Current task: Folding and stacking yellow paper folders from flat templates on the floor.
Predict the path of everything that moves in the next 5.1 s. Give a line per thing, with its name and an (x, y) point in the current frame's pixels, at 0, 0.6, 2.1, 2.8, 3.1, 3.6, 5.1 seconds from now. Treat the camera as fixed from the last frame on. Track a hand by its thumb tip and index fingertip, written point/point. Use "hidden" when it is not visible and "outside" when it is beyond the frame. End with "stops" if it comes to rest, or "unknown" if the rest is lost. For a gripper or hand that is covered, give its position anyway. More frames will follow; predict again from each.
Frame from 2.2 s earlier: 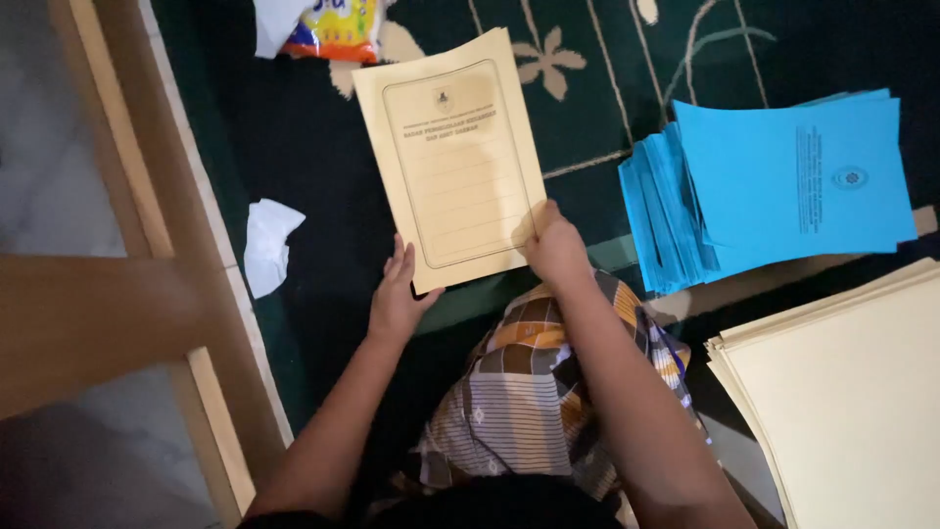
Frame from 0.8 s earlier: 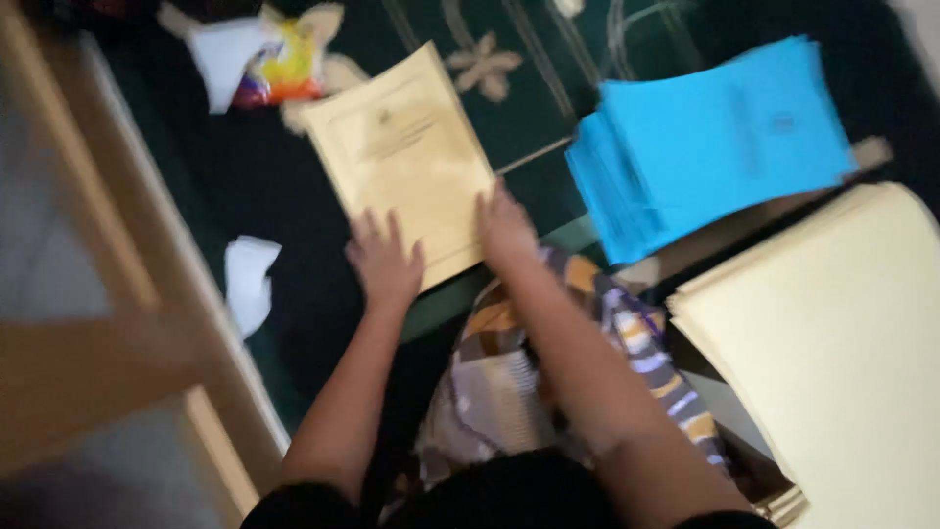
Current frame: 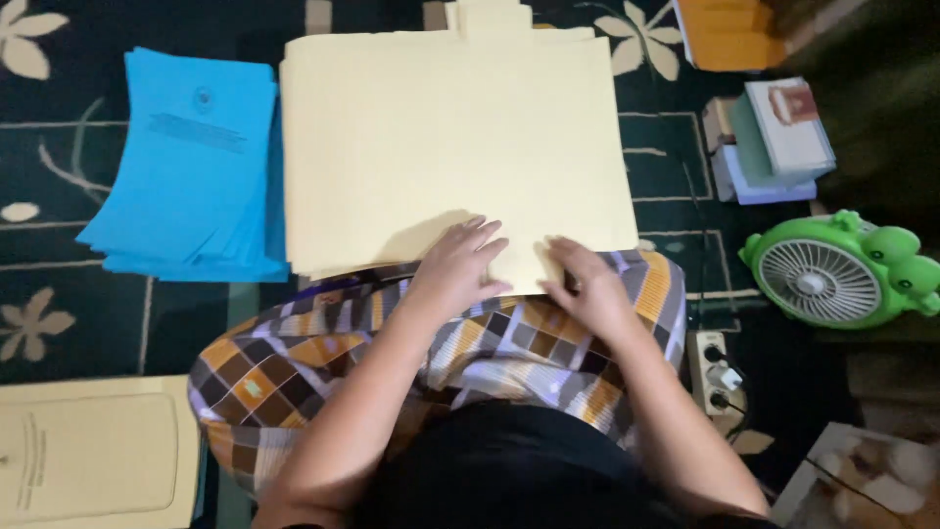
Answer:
yellow printed paper folder: (458, 154) (446, 166) (460, 169) (455, 165) (454, 167) (452, 161) (398, 151)
left hand: (504, 290)/(505, 242) (510, 312)/(501, 262) (484, 297)/(489, 241) (495, 263)/(480, 231) (488, 256)/(476, 221) (488, 247)/(486, 216) (486, 254)/(512, 223)
right hand: (545, 288)/(549, 254) (531, 297)/(536, 268) (540, 304)/(541, 261) (533, 281)/(540, 249) (537, 246)/(560, 207) (501, 232)/(510, 197) (524, 257)/(520, 229)

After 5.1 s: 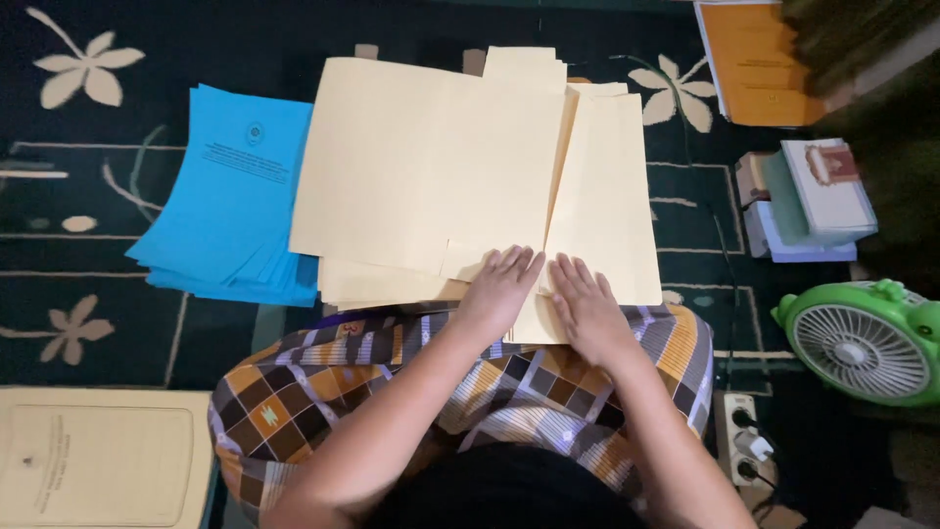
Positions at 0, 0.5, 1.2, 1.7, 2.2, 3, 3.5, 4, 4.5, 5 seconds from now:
yellow printed paper folder: (438, 169) (437, 169) (430, 168) (439, 179) (532, 268) (493, 217) (488, 220) (499, 220) (487, 218) (494, 223)
left hand: (515, 285)/(545, 257) (509, 292)/(550, 281) (510, 287)/(541, 280) (529, 271)/(559, 259) (474, 343)/(491, 338) (435, 198)/(379, 164) (439, 207)/(420, 177) (426, 221)/(402, 195) (419, 226)/(393, 197) (417, 221)/(397, 194)
right hand: (554, 294)/(552, 264) (555, 232)/(570, 201) (563, 127)/(581, 106) (620, 185)/(622, 171) (692, 283)/(710, 250) (580, 187)/(591, 162) (493, 169)/(505, 133) (574, 208)/(593, 173) (457, 216)/(469, 174) (435, 209)/(438, 166)

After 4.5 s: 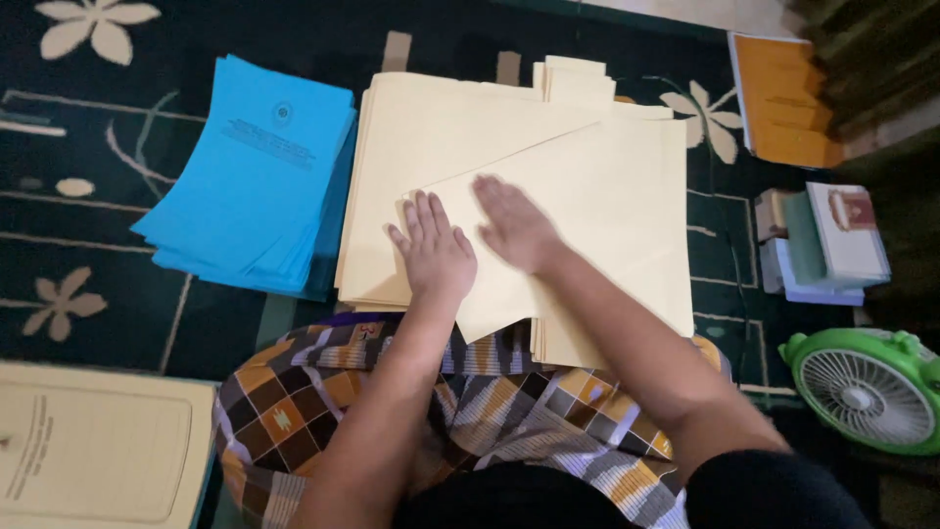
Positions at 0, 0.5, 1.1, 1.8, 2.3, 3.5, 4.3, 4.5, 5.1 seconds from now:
yellow printed paper folder: (532, 229) (539, 235) (527, 235) (525, 237) (531, 239) (531, 235) (528, 243) (577, 280) (81, 281)
left hand: (465, 231)/(439, 199) (465, 226)/(444, 195) (462, 248)/(439, 216) (474, 194)/(447, 167) (476, 198)/(460, 164) (486, 333)/(489, 288) (462, 330)/(464, 314) (436, 388)/(448, 366) (164, 489)/(187, 460)
right hand: (500, 225)/(514, 183) (479, 215)/(484, 172) (587, 232)/(618, 200) (542, 186)/(579, 161) (570, 177)/(607, 147) (445, 214)/(459, 174) (694, 284)/(702, 248) (616, 358)/(629, 316) (314, 300)/(296, 282)

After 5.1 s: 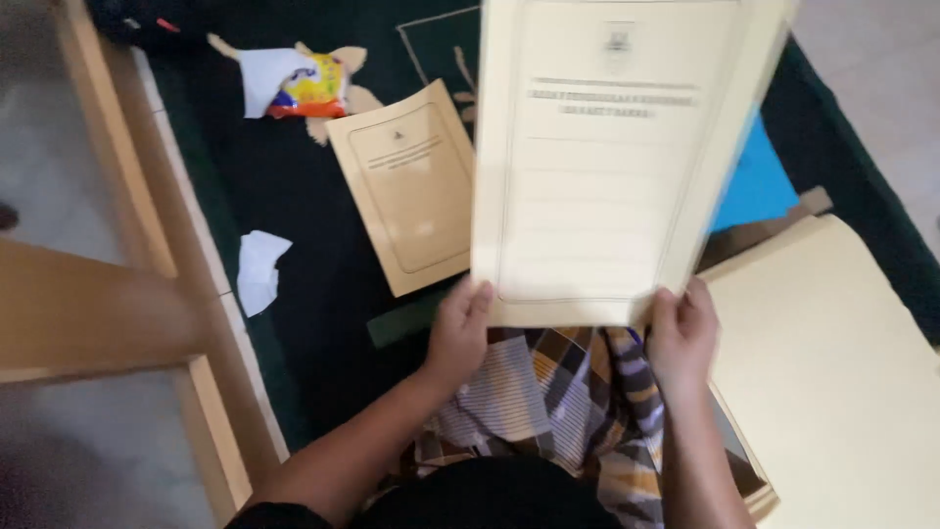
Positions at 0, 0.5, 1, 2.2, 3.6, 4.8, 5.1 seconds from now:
yellow printed paper folder: (609, 154) (431, 175) (431, 183) (428, 177) (439, 180) stops
left hand: (487, 291)/(501, 290) (386, 273)/(377, 250) (428, 289)/(400, 247) (425, 284)/(396, 242) (417, 285)/(395, 245) (747, 496)/(796, 452) (765, 486)/(790, 451)
right hand: (662, 298)/(668, 277) (514, 212)/(508, 206) (514, 226)/(513, 218) (504, 231)/(514, 206) (585, 289)/(584, 256) (769, 524)/(818, 484) (781, 521)/(813, 489)

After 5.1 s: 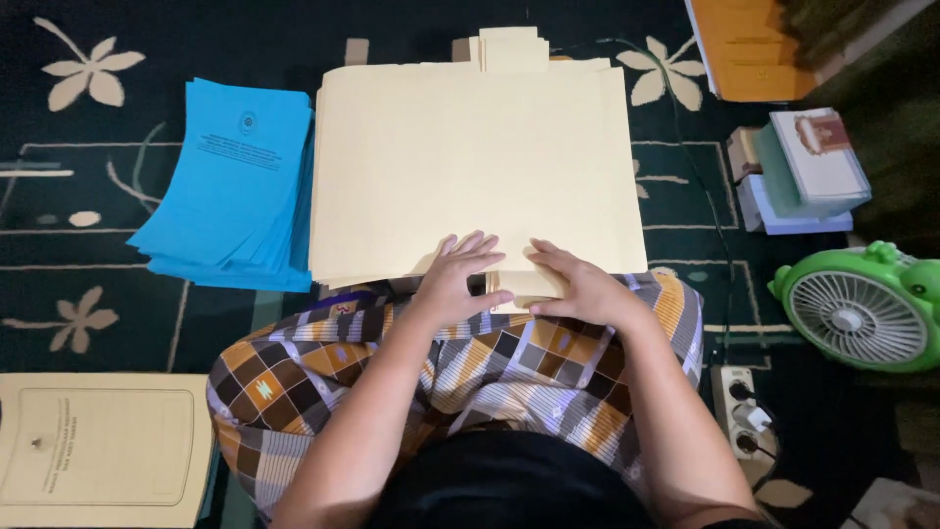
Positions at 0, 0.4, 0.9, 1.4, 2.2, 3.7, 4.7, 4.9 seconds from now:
yellow paper folder template: (479, 173) (477, 178) (481, 171) (484, 175) (476, 170) (419, 174) (426, 182) (429, 185)
left hand: (512, 301)/(504, 255) (499, 272)/(500, 242) (503, 269)/(510, 242) (506, 273)/(507, 234) (513, 274)/(503, 233) (503, 272)/(534, 256) (519, 281)/(535, 249) (521, 282)/(536, 251)
right hand: (535, 313)/(534, 260) (555, 261)/(553, 241) (533, 267)/(538, 234) (529, 241)/(546, 210) (534, 219)/(554, 188) (546, 266)/(536, 235) (521, 142)/(534, 117) (524, 149)/(538, 125)

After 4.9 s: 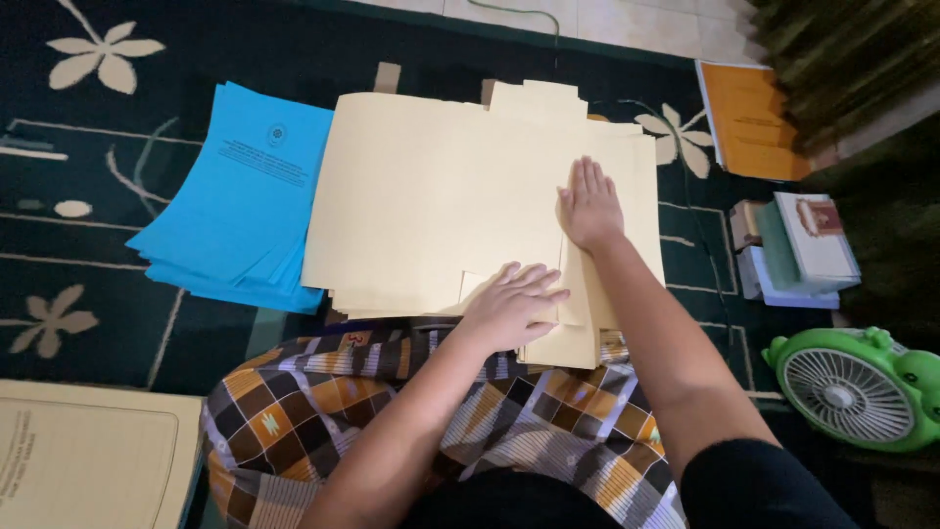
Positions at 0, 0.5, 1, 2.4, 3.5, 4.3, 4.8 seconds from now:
yellow paper folder template: (452, 206) (453, 202) (450, 207) (500, 256) (508, 249) stops
left hand: (554, 324)/(570, 294) (554, 324)/(572, 290) (549, 322)/(563, 289) (456, 291)/(467, 295) (427, 213)/(391, 178) (448, 229)/(444, 200) (433, 229)/(425, 201)
right hand: (564, 188)/(577, 165) (568, 183)/(583, 159) (561, 187)/(576, 165) (633, 242)/(698, 201) (601, 235)/(611, 211) (565, 175)/(601, 155) (541, 200)/(570, 172)

